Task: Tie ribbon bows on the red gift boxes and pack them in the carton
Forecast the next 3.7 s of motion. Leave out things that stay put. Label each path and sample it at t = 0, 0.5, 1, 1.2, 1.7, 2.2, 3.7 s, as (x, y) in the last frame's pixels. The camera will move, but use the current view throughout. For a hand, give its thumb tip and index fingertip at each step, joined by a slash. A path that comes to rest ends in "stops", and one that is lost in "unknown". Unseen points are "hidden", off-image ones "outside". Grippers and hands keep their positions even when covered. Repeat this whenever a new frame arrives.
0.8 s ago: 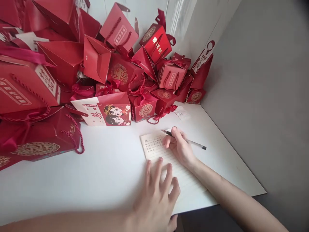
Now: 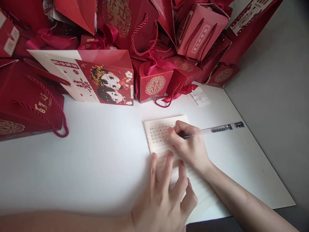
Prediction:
clear pen with black grip: (207, 131) (205, 132) (208, 133) (210, 128) (206, 130) (187, 136) (187, 136)
left hand: (190, 217)/(188, 183) (189, 217)/(189, 185) (189, 215)/(189, 185) (186, 207)/(187, 185) (172, 169)/(173, 164) (133, 115)/(142, 111) (114, 102)/(122, 84)
right hand: (170, 130)/(181, 141) (169, 132)/(181, 142) (170, 132)/(180, 142) (176, 127)/(187, 138) (200, 112)/(195, 109) (213, 107)/(202, 109) (207, 109)/(196, 111)

